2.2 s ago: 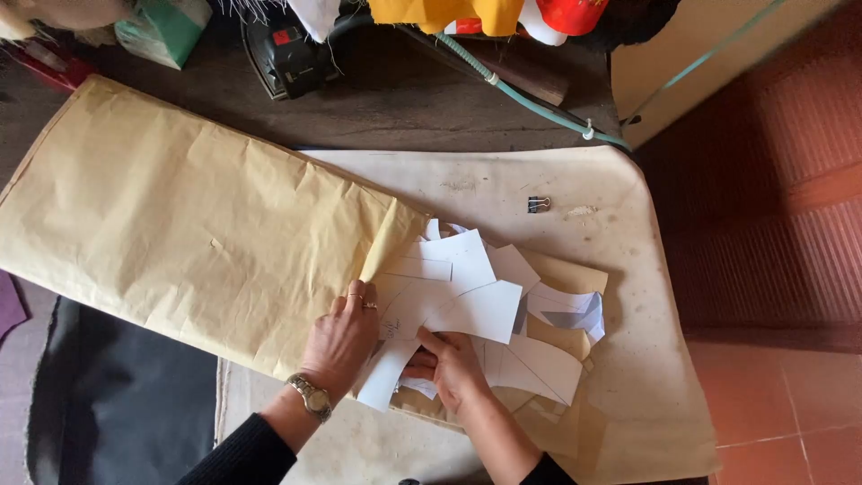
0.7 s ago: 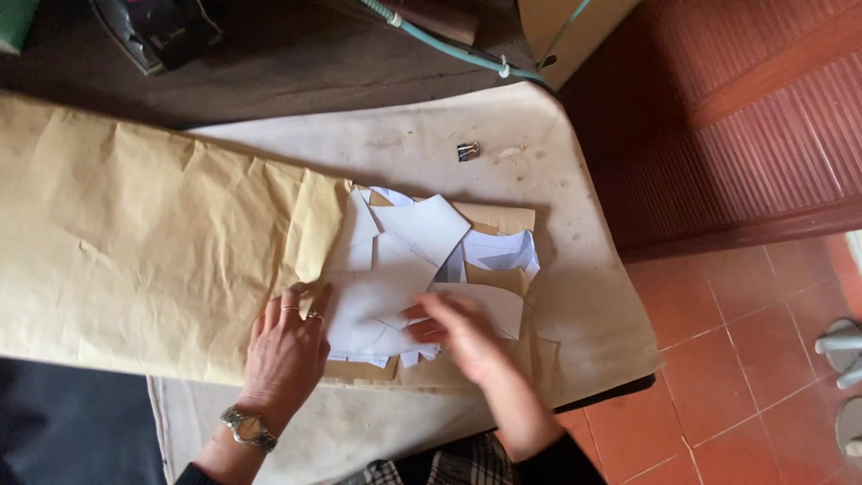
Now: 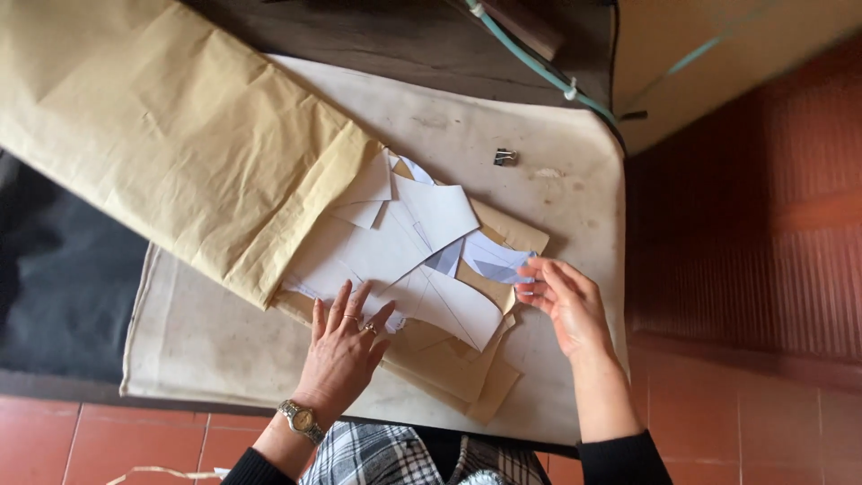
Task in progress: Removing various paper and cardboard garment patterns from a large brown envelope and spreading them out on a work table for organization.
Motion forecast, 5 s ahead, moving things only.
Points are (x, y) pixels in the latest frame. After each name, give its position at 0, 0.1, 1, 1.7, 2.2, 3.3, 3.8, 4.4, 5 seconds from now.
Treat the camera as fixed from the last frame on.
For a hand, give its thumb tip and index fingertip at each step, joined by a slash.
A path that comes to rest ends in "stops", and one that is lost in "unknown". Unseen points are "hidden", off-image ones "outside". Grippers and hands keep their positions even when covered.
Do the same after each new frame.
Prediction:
large brown paper envelope: (168, 128) (168, 128) (168, 128) (168, 128) (168, 128) (168, 128) (168, 128) (168, 117) (132, 111)
large white bodice pattern with pencil lines: (393, 242) (393, 242) (375, 241) (423, 254) (434, 260) (434, 264) (434, 266) (438, 264) (506, 260)
left hand: (388, 339)/(394, 304) (389, 342)/(393, 306) (304, 341)/(311, 308) (281, 310)/(287, 281) (292, 303)/(298, 273) (291, 303)/(297, 267) (292, 303)/(296, 269) (284, 281)/(284, 246) (261, 258)/(292, 227)
right hand: (544, 267)/(528, 263) (534, 250)/(518, 249) (428, 230)/(442, 229) (504, 272)/(502, 283) (510, 281)/(506, 286) (507, 284)/(507, 292) (508, 284)/(507, 290) (500, 285)/(499, 279) (577, 303)/(576, 303)

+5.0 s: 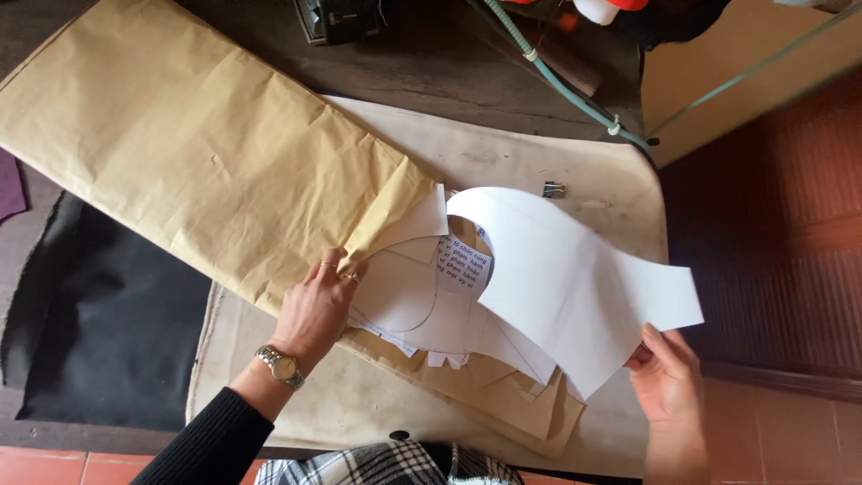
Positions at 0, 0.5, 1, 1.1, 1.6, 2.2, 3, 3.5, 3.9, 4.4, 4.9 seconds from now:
large brown paper envelope: (202, 151) (207, 149) (204, 152) (206, 151) (208, 151) (228, 151) (245, 166) (245, 166) (249, 166) (255, 171) (255, 171)
large white bodice pattern with pencil lines: (572, 290) (545, 307) (506, 299) (480, 291) (512, 283) (415, 255) hidden hidden hidden hidden hidden
left hand: (332, 293)/(362, 261) (331, 293)/(353, 243) (333, 292)/(363, 238) (333, 292)/(365, 237) (337, 291)/(369, 240) (345, 292)/(377, 242) (405, 329)/(410, 275) (392, 318)/(401, 314) (367, 286)/(382, 266) (390, 333)/(388, 339) (389, 359)/(402, 357)
right hand: (646, 331)/(645, 331) (620, 340)/(628, 355) (586, 322)/(584, 309) (558, 310)/(558, 299) (590, 299)/(595, 288) (422, 263)/(420, 257) (505, 289)/(491, 286) (571, 310)/(556, 305) (578, 319)/(566, 316) (571, 321)/(560, 320) (569, 324)/(553, 319)

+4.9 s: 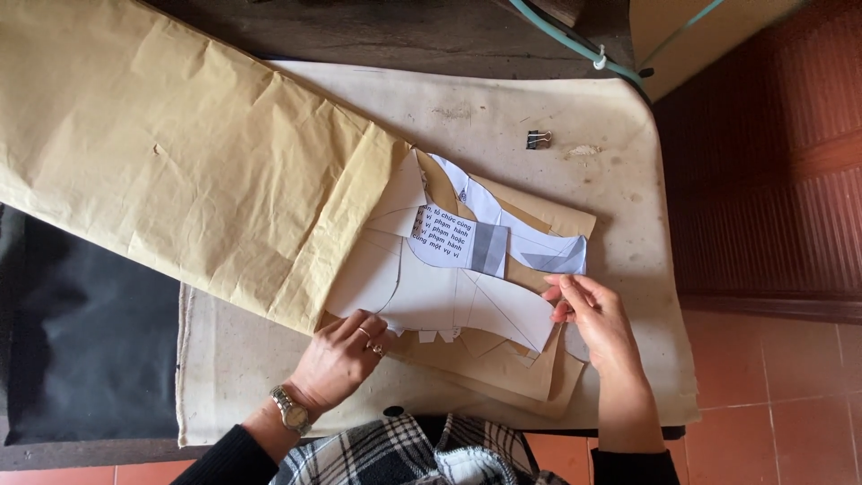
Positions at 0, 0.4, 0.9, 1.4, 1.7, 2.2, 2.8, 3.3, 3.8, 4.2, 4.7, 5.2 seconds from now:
curved white pattern with dark photo on its back: (461, 299) (463, 300) (464, 305) (461, 306) (458, 297) (347, 213) (339, 218) (335, 232) (440, 291) (339, 232) (291, 185) (291, 181)
white pattern piece with printed text: (447, 241) (447, 241) (447, 241) (447, 241) (447, 241) (447, 241) (447, 241) (435, 252) (447, 235) (459, 252) stops
left hand: (377, 339)/(390, 335) (382, 316)/(382, 312) (358, 301)/(363, 303) (439, 366)/(433, 295) (401, 291)/(409, 278) (381, 265)/(355, 285) (369, 268)/(345, 289) (348, 261)/(330, 289) (352, 303)/(365, 246) (341, 285)/(338, 256) (359, 271)/(351, 264) (357, 271)/(350, 262)
right hand: (563, 281)/(546, 278) (565, 277)/(553, 275) (561, 284)/(550, 280) (517, 306)/(504, 291) (545, 262)/(510, 254) (537, 262)/(524, 254) (531, 259)/(517, 254) (501, 263)/(515, 269) (440, 274)/(443, 275) (484, 277)/(482, 286) (493, 275)/(488, 278) (493, 274)/(487, 277)

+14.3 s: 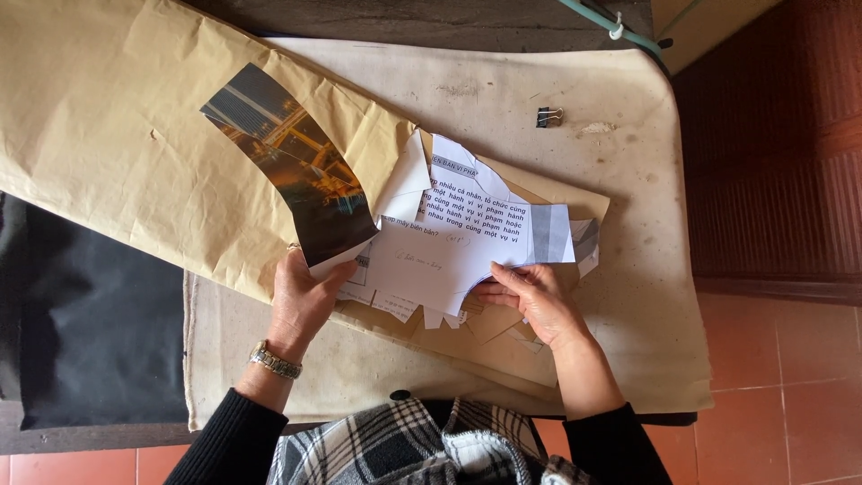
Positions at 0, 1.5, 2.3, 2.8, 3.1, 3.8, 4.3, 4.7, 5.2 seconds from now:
curved white pattern with dark photo on its back: (298, 164) (325, 175) (337, 183) (331, 173) (331, 177) (340, 191) (328, 190) (318, 187) (405, 206)
white pattern piece with printed text: (461, 240) (463, 208) (467, 206) (463, 203) (465, 204) (475, 200) (442, 181) (404, 195) (497, 253)
brown cardboard pattern pieces: hidden (532, 274) (532, 274) (480, 272) (485, 272) (525, 260) (485, 183) (485, 180) (531, 326)
left hand: (356, 265)/(351, 259) (396, 287)/(382, 244) (382, 262)/(380, 214) (375, 245)/(381, 220) (375, 247)/(383, 223) (382, 257)/(396, 229) (385, 247)/(383, 226) (370, 232)/(358, 251) (412, 285)/(440, 273)
right hand: (492, 267)/(487, 274) (425, 219)/(426, 217) (549, 259)/(527, 249) (592, 276)/(587, 268) (585, 274)/(579, 267) (458, 286)/(456, 269) (412, 322)/(432, 219) (429, 317)/(429, 227) (526, 288)/(501, 296)

